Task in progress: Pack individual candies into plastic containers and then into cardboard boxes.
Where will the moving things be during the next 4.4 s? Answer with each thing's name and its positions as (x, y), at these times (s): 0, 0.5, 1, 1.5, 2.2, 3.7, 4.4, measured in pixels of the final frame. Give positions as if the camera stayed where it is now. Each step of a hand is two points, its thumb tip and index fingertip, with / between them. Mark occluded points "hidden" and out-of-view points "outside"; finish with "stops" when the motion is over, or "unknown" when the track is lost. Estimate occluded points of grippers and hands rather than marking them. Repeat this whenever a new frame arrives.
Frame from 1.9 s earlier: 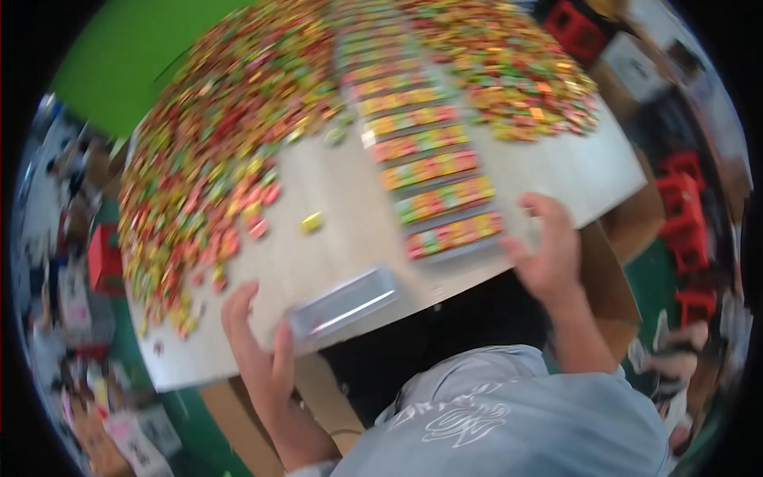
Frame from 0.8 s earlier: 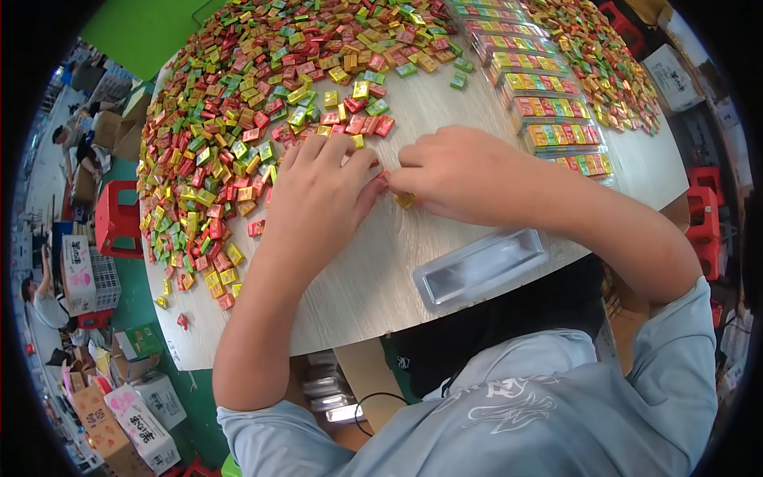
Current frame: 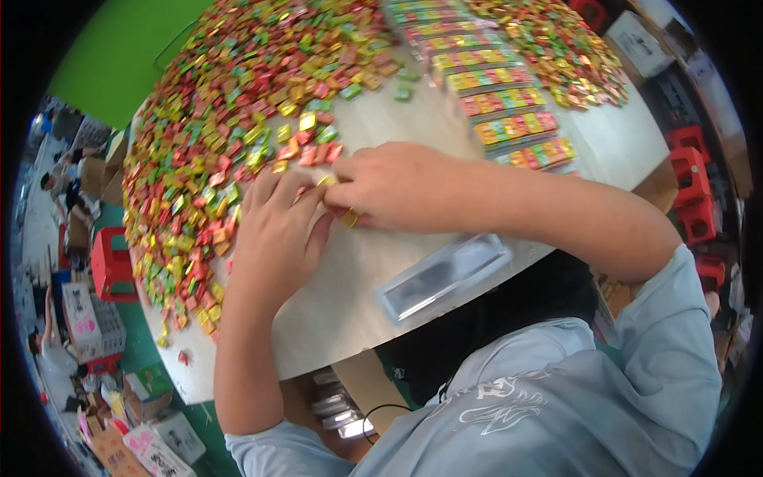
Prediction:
yellow wrapped candy: (349, 217) (349, 222) (348, 227) (347, 232) (341, 230) stops
yellow wrapped candy: (327, 182) hidden hidden hidden (364, 194) stops
green wrapped candy: hidden hidden hidden hidden (353, 131) (382, 186) (391, 175)
red wrapped candy: hidden hidden hidden hidden (288, 216) (322, 239) (330, 238)
left hand: (321, 220)/(321, 195) (340, 222)/(326, 191) (329, 217)/(310, 201) (341, 244)/(327, 225) (304, 208)/(293, 191) (323, 244)/(319, 213) (340, 242)/(332, 203)
right hand: (361, 218)/(351, 199) (333, 205)/(318, 209) (344, 219)/(340, 214) (379, 214)/(365, 213) (381, 131)/(356, 122) (415, 213)/(397, 195) (401, 179)/(390, 160)

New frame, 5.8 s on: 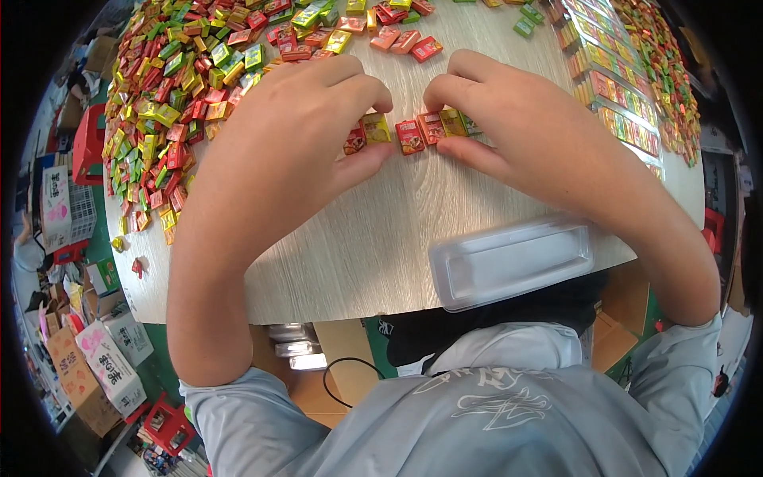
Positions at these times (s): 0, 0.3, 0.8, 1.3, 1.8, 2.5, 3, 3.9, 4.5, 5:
yellow wrapped candy: (376, 129) (373, 128) (374, 125) (377, 135) (381, 143) (385, 143) (390, 140) (398, 142) (375, 132) hidden
red wrapped candy: (354, 140) (352, 138) (352, 134) (357, 142) (363, 149) (368, 147) (372, 146) (365, 142) (360, 139) hidden
orange wrapped candy: hidden hidden hidden hidden hidden hidden (485, 75) (496, 121) hidden hidden
left hand: (372, 148)/(375, 111) (368, 145)/(373, 108) (371, 147)/(372, 111) (375, 155)/(370, 118) (376, 161)/(368, 123) (378, 162)/(368, 127) (383, 157)/(376, 120) (398, 156)/(397, 118) (387, 128)/(392, 98) (483, 164)/(481, 106)
right hand: (450, 138)/(447, 105) (450, 138)/(445, 104) (451, 138)/(446, 105) (453, 137)/(447, 102) (422, 18)/(425, 8) (373, 20)/(379, 6) (490, 60)/(488, 53) (480, 138)/(472, 100) (460, 128)/(442, 112) (568, 183)/(552, 133)

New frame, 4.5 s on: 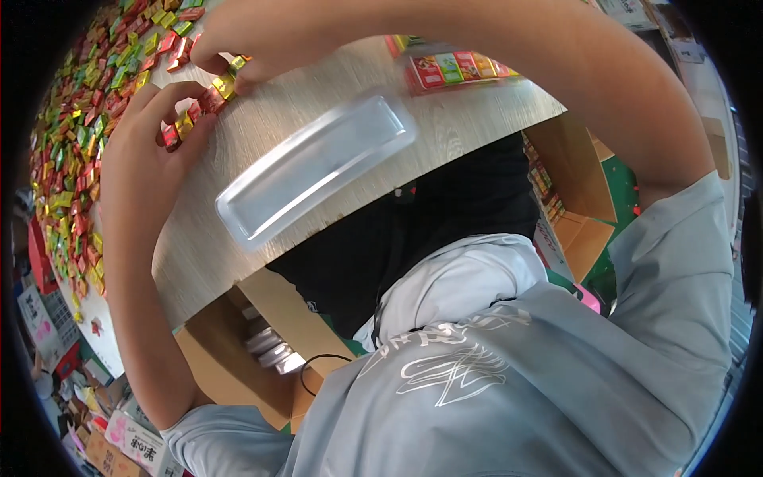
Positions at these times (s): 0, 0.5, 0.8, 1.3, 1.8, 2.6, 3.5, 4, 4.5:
stack of empty clear plastic trays: (317, 171) (317, 171) (317, 171) (317, 171) (317, 171) (317, 171) (268, 214) (261, 223) (248, 231)
clear plastic tray: (315, 167) (315, 167) (315, 167) (315, 167) (315, 167) (290, 162) (278, 193) (273, 203) (245, 218)
yellow wrapped candy: (184, 125) hidden hidden hidden hidden hidden (251, 202) (244, 214) (228, 217)
red wrapped candy: (195, 112) hidden hidden hidden hidden hidden (272, 192) (263, 202) (323, 149)
pink wrapped candy: (211, 100) hidden hidden hidden hidden hidden (293, 185) (284, 194) (348, 142)
red wrapped candy: (170, 137) hidden hidden hidden hidden hidden (229, 209) (220, 226) (203, 231)
left hand: (198, 115)/(194, 90) (206, 98)/(193, 59) (214, 119)/(184, 65) unknown
right hand: (234, 80)/(224, 77) (303, 55)/(273, 28) (345, 64)/(306, 28) (487, 111)/(456, 53) (313, 110)/(297, 79) (331, 175)/(271, 123) (326, 216)/(281, 165) (309, 206)/(286, 165) (317, 195)/(295, 175)

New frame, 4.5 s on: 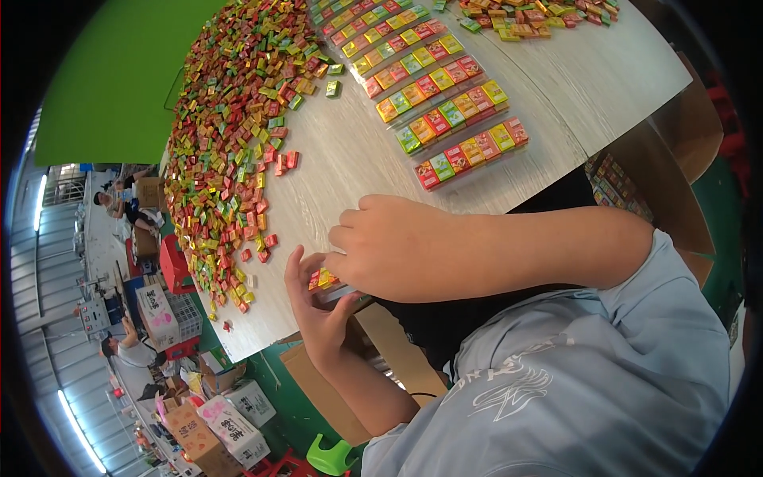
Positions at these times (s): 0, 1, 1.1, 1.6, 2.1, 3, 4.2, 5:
stack of empty clear plastic trays: (337, 287) (347, 250) (346, 248) (327, 256) (320, 248) (315, 202) stops
clear plastic tray: (334, 280) (471, 157) (472, 155) (458, 173) (454, 160) (460, 160) (469, 175) (483, 196)
stack of candy-filled trays: (472, 155) (472, 155) (472, 155) (472, 155) (472, 155) (472, 155) (474, 180) (488, 200)
yellow wrapped candy: (325, 278) (446, 167) (446, 166) (435, 184) (428, 174) (430, 175) (440, 184) (452, 209)
red wrapped candy: (379, 239) (463, 160) (463, 158) (450, 179) (442, 166) (445, 168) (455, 180) (468, 202)
pink wrapped candy: (393, 234) (480, 154) (480, 153) hidden hidden (460, 160) (469, 175) (483, 196)
yellow wrapped candy: hidden (487, 137) (487, 136) hidden hidden (475, 153) (485, 170) (500, 192)
green wrapped candy: hidden (504, 132) (505, 131) hidden hidden (489, 148) (500, 165) (516, 187)
red wrapped candy: (315, 281) (439, 175) (438, 175) (416, 200) (406, 186) (410, 187) (424, 192) (433, 215)
orange wrapped candy: hidden (520, 130) (521, 130) hidden hidden (504, 141) (515, 158) (529, 183)
left hand: (361, 292)/(303, 246) (340, 285)/(299, 246) (339, 286)/(298, 247) (327, 278)/(295, 270) (347, 282)/(299, 281) (346, 265)/(307, 252) (426, 203)/(385, 172) (437, 223)/(415, 193)
right hand: (365, 274)/(353, 262) (500, 173)/(472, 146) (501, 173)/(472, 145) (490, 197)/(467, 163) (489, 179)/(477, 149) (525, 129)/(526, 93) (515, 156)/(519, 120) (527, 176)/(518, 159)

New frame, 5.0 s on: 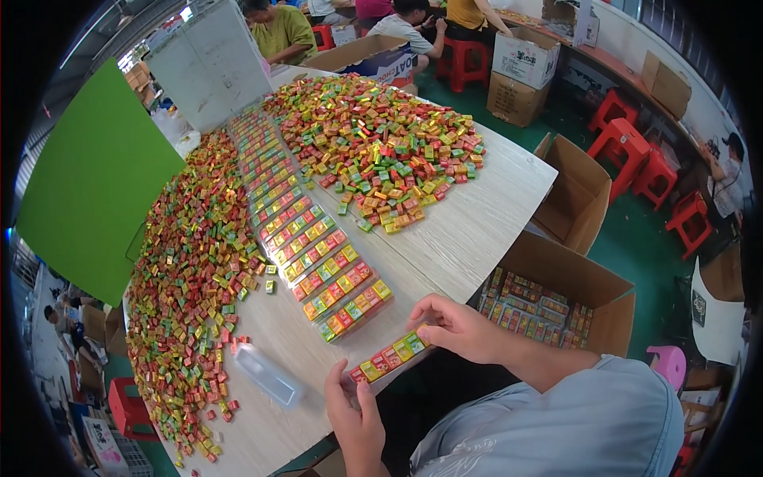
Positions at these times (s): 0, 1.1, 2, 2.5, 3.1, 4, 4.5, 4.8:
clear plastic tray: (391, 357) (426, 385) (503, 326) (516, 296) hidden hidden hidden hidden
stack of candy-filled trays: (392, 360) (438, 380) (509, 319) (517, 290) hidden hidden hidden hidden
yellow wrapped candy: (370, 371) (409, 399) (486, 333) hidden hidden hidden hidden hidden
red wrapped candy: (380, 364) (414, 395) (492, 329) hidden hidden hidden hidden hidden
pink wrapped candy: (391, 357) (422, 391) (499, 327) hidden hidden hidden hidden hidden
yellow wrapped candy: (403, 351) (433, 384) (507, 323) (524, 289) hidden hidden hidden hidden
green wrapped candy: (414, 343) (445, 376) (516, 319) (530, 284) hidden hidden hidden hidden
orange wrapped candy: (423, 337) (456, 358) (524, 314) (535, 278) hidden hidden hidden hidden
left hand: (361, 383)/(342, 363) (378, 391)/(380, 387) (478, 322)/(474, 323) (498, 305)/(490, 292) (458, 351)/(461, 348) (456, 352)/(460, 348) (458, 412)/(464, 404) (318, 358)/(289, 345)
right hand: (419, 335)/(411, 323) (456, 362)/(440, 352) (526, 323)/(515, 314) (520, 294)/(515, 289) (485, 281)/(485, 286) (472, 298)/(472, 296) (520, 321)/(521, 327) (433, 296)/(434, 281)

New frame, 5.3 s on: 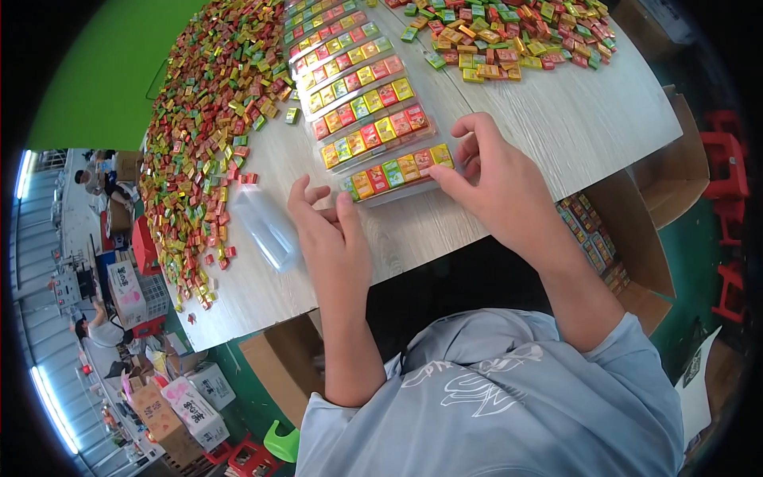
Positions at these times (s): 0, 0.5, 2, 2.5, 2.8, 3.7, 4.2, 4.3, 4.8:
stack of candy-filled trays: (397, 173) (405, 183) (514, 294) (525, 283) (538, 276) hidden hidden hidden hidden
left hand: (339, 194)/(313, 179) (353, 217)/(341, 197) (456, 278)/(484, 245) (525, 284)/(533, 261) (542, 273)/(544, 256) (497, 257)/(506, 254) stops
right hand: (435, 173)/(458, 140) (442, 177)/(458, 134) (534, 278)/(513, 221) (530, 273)/(526, 217) (541, 277)/(536, 267) (567, 189)/(565, 191) (559, 183)/(556, 196) (560, 184)/(559, 195) (545, 201)/(543, 193)

